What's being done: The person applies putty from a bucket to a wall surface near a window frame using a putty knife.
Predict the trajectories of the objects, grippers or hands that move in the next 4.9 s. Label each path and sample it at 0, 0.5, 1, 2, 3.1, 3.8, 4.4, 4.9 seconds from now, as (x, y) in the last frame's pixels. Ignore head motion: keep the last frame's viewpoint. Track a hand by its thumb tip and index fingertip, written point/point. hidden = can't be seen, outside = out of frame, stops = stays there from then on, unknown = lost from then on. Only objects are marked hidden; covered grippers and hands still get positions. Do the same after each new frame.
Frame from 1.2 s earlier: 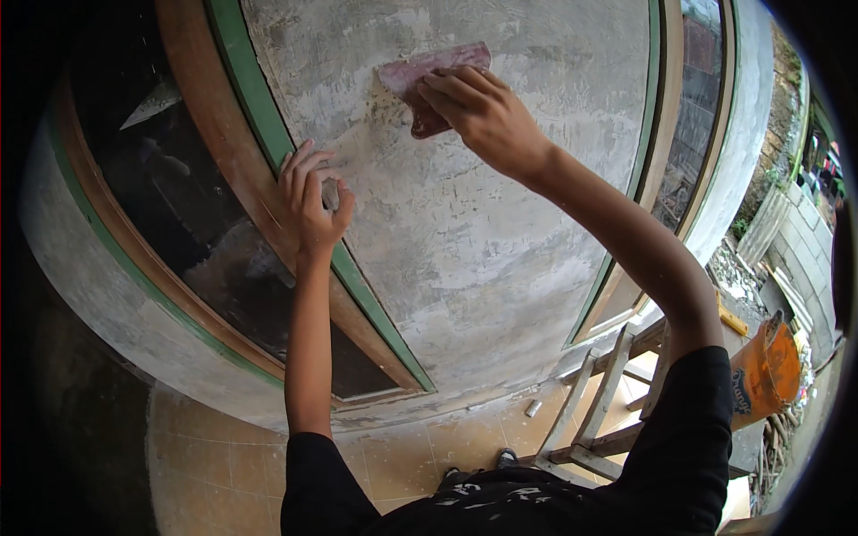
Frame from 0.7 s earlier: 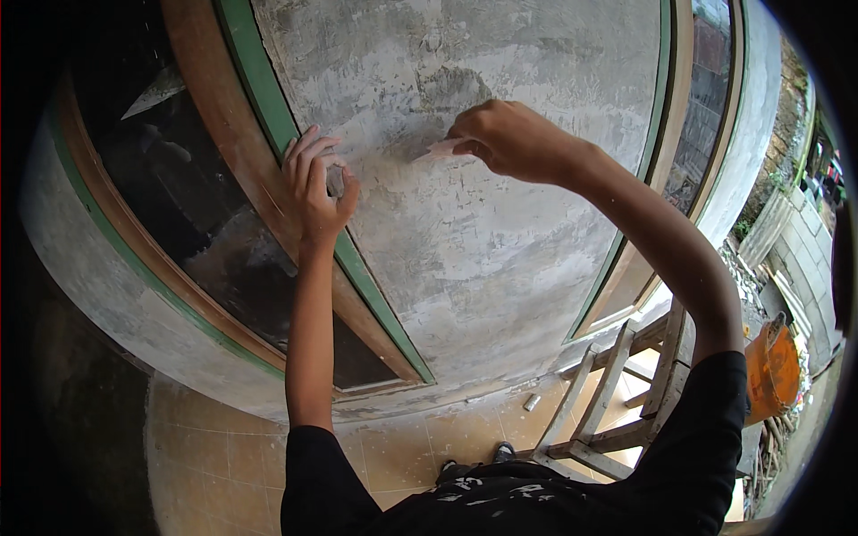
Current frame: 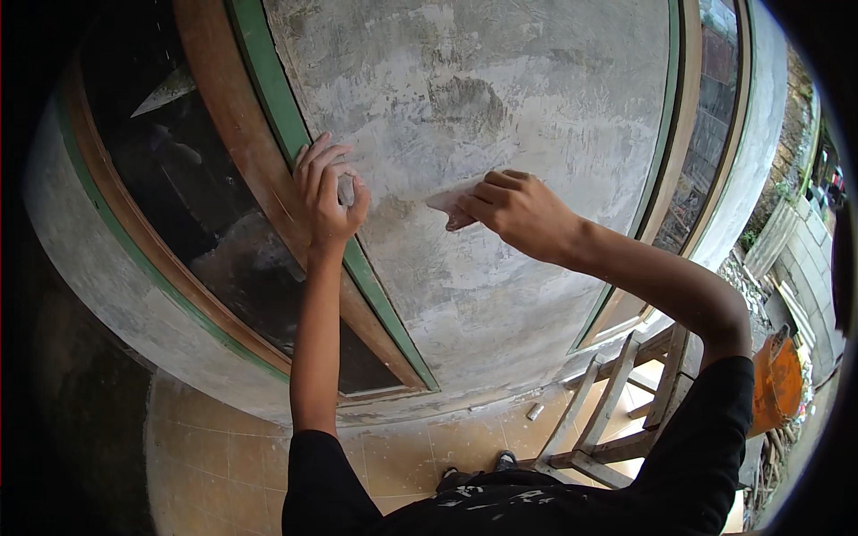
reddish-brown plastic putty scraper: (456, 204) (452, 81) (452, 12) (430, 69) (487, 473) (635, 513) (789, 436) (810, 369)
left hand: (354, 175)/(350, 172) (353, 173)/(346, 167) (351, 174)/(343, 169) (351, 173)/(345, 170) (445, 484)/(457, 474) (531, 519)/(528, 513) (670, 495)/(663, 496) (737, 426)/(740, 368)
right hand: (475, 208)/(459, 192) (466, 107)/(453, 90) (487, 31)/(462, 21) (469, 73)/(436, 64) (521, 472)/(499, 470) (655, 518)/(643, 517) (789, 454)/(788, 443) (814, 388)/(813, 373)

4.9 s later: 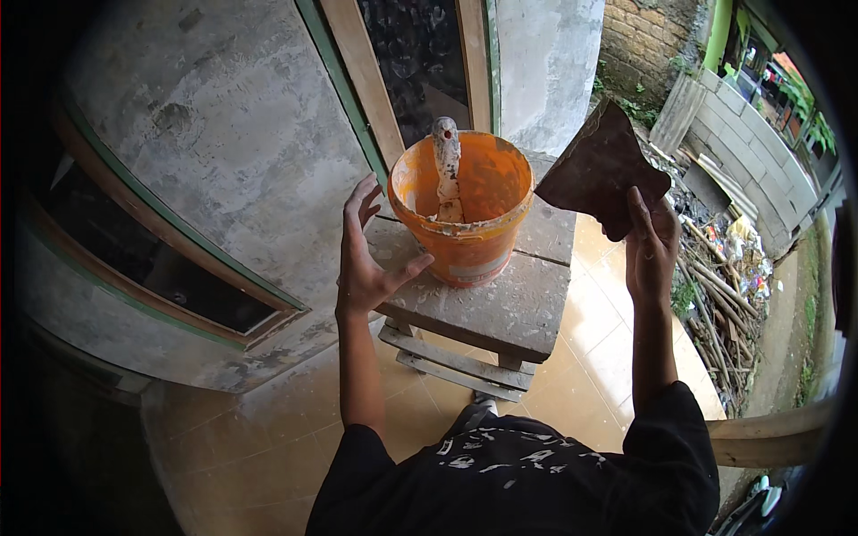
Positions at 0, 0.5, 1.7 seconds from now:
reddish-brown plastic putty scraper: (603, 170) (573, 122) (463, 130)
left hand: (426, 255)/(373, 185) (464, 269)/(395, 161) (458, 271)/(389, 167)
right hand: (631, 198)/(623, 177) (598, 141)/(594, 126) (475, 102)/(450, 98)

